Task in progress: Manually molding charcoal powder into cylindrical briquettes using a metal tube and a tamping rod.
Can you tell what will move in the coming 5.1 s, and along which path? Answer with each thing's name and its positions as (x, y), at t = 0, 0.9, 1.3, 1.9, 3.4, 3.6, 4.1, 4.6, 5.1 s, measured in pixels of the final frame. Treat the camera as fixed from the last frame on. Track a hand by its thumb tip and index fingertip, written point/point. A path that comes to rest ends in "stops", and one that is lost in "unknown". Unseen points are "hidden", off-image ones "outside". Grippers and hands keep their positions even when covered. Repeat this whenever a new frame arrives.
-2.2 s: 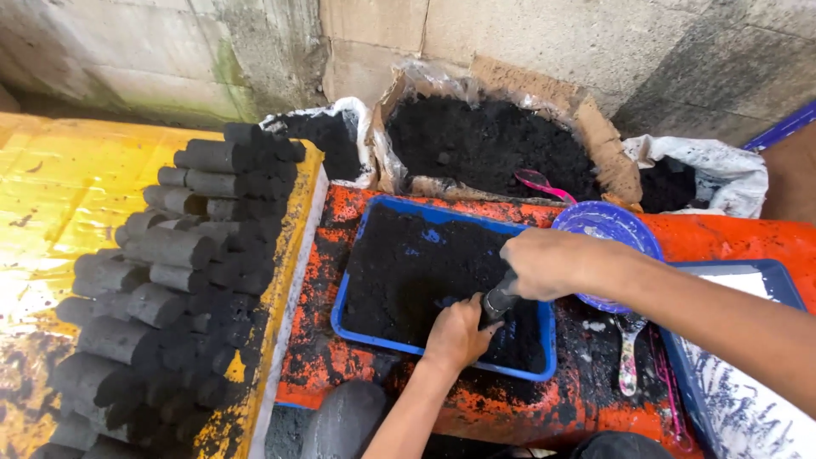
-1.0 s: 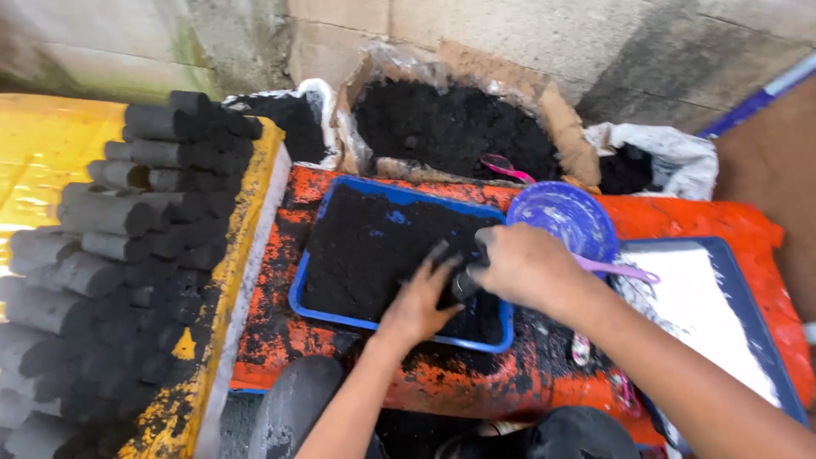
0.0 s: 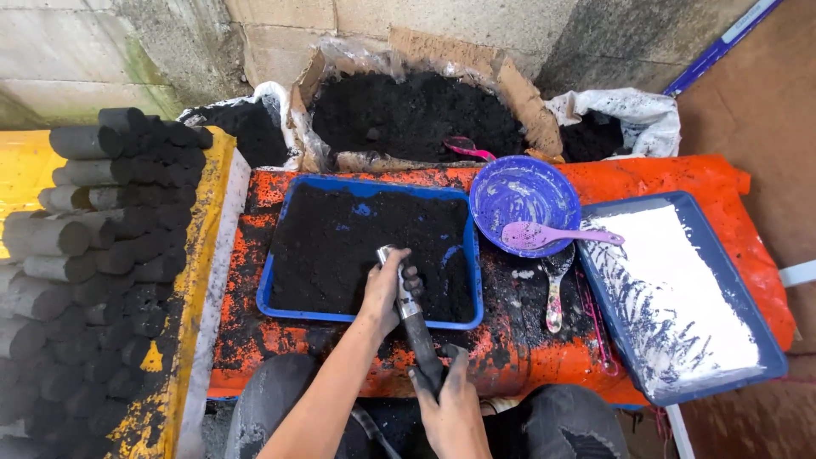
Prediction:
metal tube mold: (398, 280) (395, 283) (391, 283) (399, 286) (425, 281) (427, 281) (425, 285) (426, 294) (443, 300)
dark tamping rod: (425, 353) (417, 342) (412, 337) (415, 333) (435, 337) (438, 336) (436, 338) (443, 342) (459, 350)
cylindrical charcoal briquette: hidden (377, 241) (373, 236) (378, 232) (349, 238) (353, 231) (344, 237) (314, 207) outside
left hand: (411, 250)/(401, 258) (405, 251)/(395, 259) (402, 251)/(391, 257) (409, 255)/(405, 260) (366, 253)/(358, 224) (372, 232)/(354, 227) (334, 211)/(353, 220) (346, 207)/(337, 191) (83, 263)/(50, 212)
right hand: (415, 375)/(442, 356) (405, 358)/(432, 333) (396, 345)/(421, 322) (396, 333)/(427, 310) (416, 319)/(435, 299) (421, 320)/(457, 303) (419, 323)/(452, 303) (422, 332)/(457, 313) (440, 342)/(454, 323)

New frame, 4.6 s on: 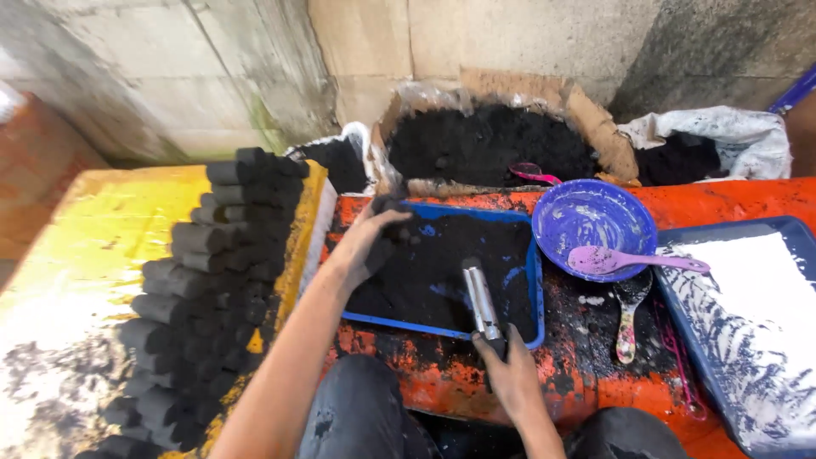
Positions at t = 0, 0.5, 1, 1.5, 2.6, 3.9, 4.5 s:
metal tube mold: (481, 301) (496, 307) (490, 309) (486, 310) (493, 303) (448, 273) (467, 263)
dark tamping rod: (496, 348) (510, 356) (504, 360) (503, 358) (508, 347) (480, 333) (512, 275)
cylindrical charcoal briquette: (384, 214) (170, 217) (18, 398) (83, 390) hidden hidden hidden
left hand: (410, 214)/(404, 202) (235, 235)/(216, 204) (71, 399)/(41, 399) (112, 380)/(83, 371) (263, 209)/(262, 196) (437, 243)/(431, 246) (456, 244)/(446, 252)
right hand: (475, 335)/(512, 324) (491, 344)/(508, 331) (485, 348)/(522, 329) (482, 348)/(522, 328) (490, 337)/(522, 323) (480, 324)/(477, 335) (493, 287)/(524, 264)

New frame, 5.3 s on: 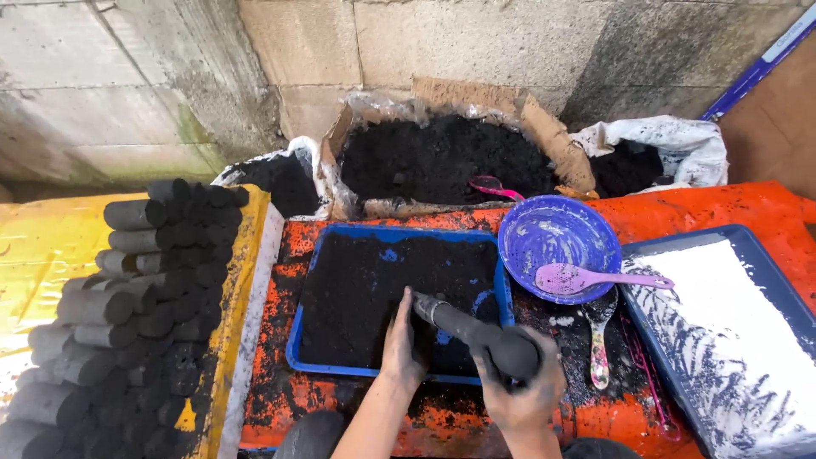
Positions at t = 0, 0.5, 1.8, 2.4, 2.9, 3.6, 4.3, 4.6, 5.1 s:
metal tube mold: (425, 307) (445, 319) (432, 301) (441, 315) (448, 303) (456, 306) (394, 295) (383, 305) (365, 308)
dark tamping rod: (485, 339) (511, 330) (492, 335) (522, 316) (526, 330) (543, 320) (480, 322) (450, 337) (463, 336)
left hand: (409, 289)/(418, 297) (433, 295)/(441, 304) (419, 284)/(442, 285) (425, 295)/(429, 294) (433, 292)/(443, 289) (437, 291)/(425, 281) (401, 263)/(353, 279) (368, 288)/(369, 290) (348, 286)/(336, 290)
right hand: (477, 358)/(522, 328) (498, 337)/(536, 316) (484, 355)/(517, 324) (540, 323)/(555, 311) (531, 354)/(571, 323) (559, 338)/(587, 318) (505, 329)/(511, 332) (464, 373)/(480, 336) (479, 368)/(490, 341)

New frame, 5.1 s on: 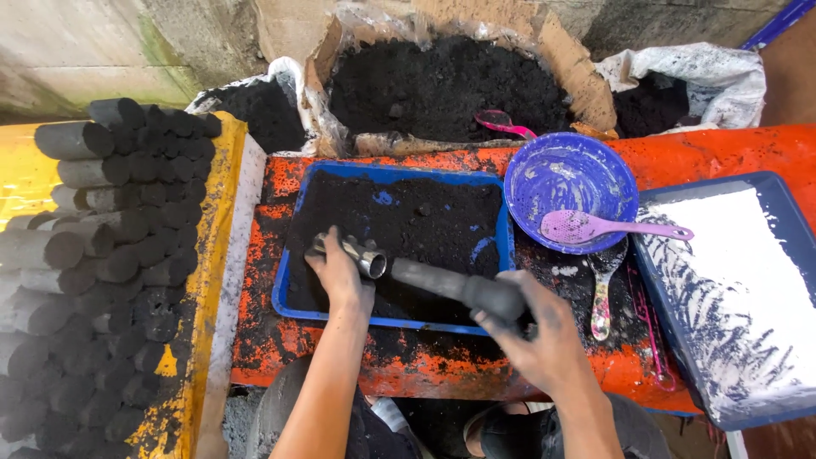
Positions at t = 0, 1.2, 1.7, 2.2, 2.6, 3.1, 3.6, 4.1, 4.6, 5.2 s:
dark tamping rod: (459, 287) (376, 218) stops
left hand: (333, 231)/(320, 234) (326, 212)/(322, 223) (335, 217)/(334, 228) (343, 221)/(340, 233) (345, 219)/(339, 230) (342, 218)/(338, 228) (349, 217)/(345, 227) stops
right hand: (475, 321)/(489, 292) (409, 274)/(401, 248) (443, 244)/(441, 222) (403, 251)/(398, 214) (430, 285)/(432, 246) (404, 280)/(402, 247) (446, 250)/(447, 222) (475, 290)/(469, 258) (452, 293)/(452, 285) (463, 237)/(461, 226)

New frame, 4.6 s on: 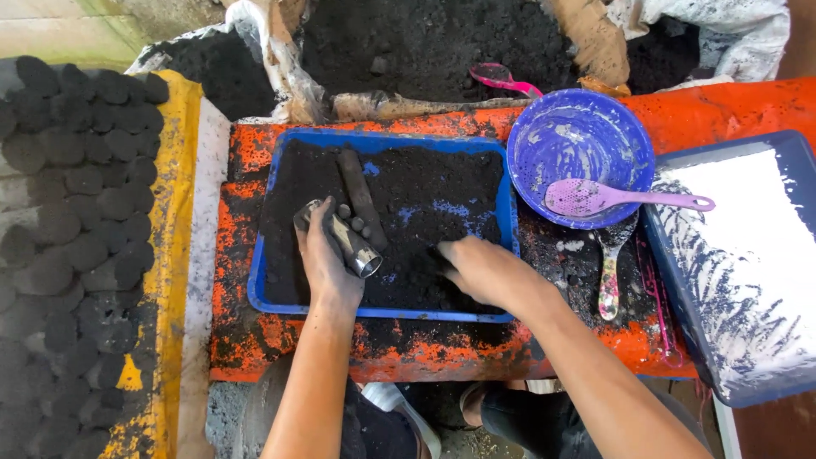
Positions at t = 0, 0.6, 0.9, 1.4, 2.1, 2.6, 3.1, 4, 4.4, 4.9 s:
metal tube mold: (347, 242) (349, 244) (349, 244) (350, 244) (351, 244) (355, 245) (353, 245) (407, 211) (439, 224) (391, 209)
left hand: (330, 197)/(326, 209) (334, 198)/(329, 213) (333, 196)/(333, 211) (332, 198)/(325, 212) (336, 199)/(330, 211) (341, 202)/(333, 215) (340, 201)/(333, 215) (396, 196)/(353, 213) (448, 253)/(441, 224) (424, 215)/(394, 200)
right hand: (450, 281)/(449, 271) (462, 218)/(458, 205) (433, 287)/(440, 232) (416, 299)/(417, 287) (461, 204)/(465, 203) (396, 279)/(418, 214) (439, 289)/(422, 271) (428, 234)/(431, 196) (434, 247)/(432, 200) (403, 309)/(404, 278)

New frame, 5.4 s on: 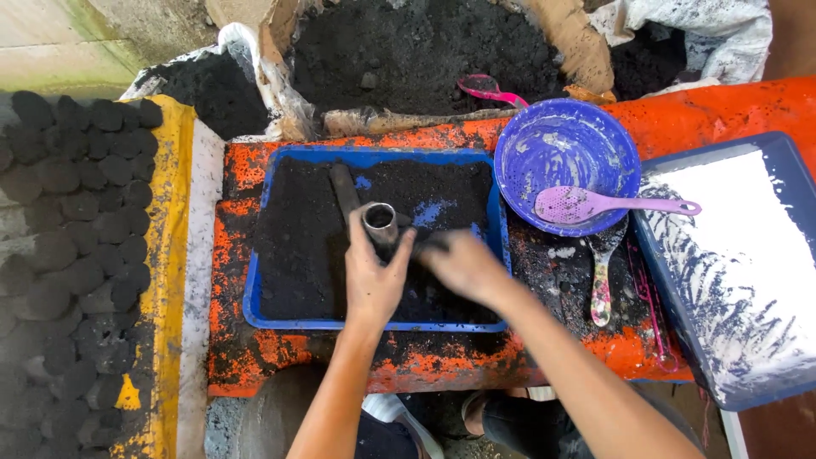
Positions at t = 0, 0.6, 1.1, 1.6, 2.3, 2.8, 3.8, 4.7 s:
metal tube mold: (380, 227) (408, 244) (395, 243) (390, 239) (401, 240) (397, 239) (392, 240) (404, 242)
left hand: (412, 233)/(383, 210) (430, 249)/(412, 220) (416, 254)/(393, 226) (414, 250)/(387, 220) (418, 250)/(392, 225) (414, 252)/(390, 225) (414, 249)/(396, 221) (416, 255)/(405, 229)
right hand: (416, 255)/(417, 252) (404, 234)/(396, 215) (408, 303)/(414, 271) (386, 325)/(383, 307) (489, 176)/(451, 177) (432, 213)/(440, 191) (414, 306)/(427, 306) (442, 189)/(418, 191)

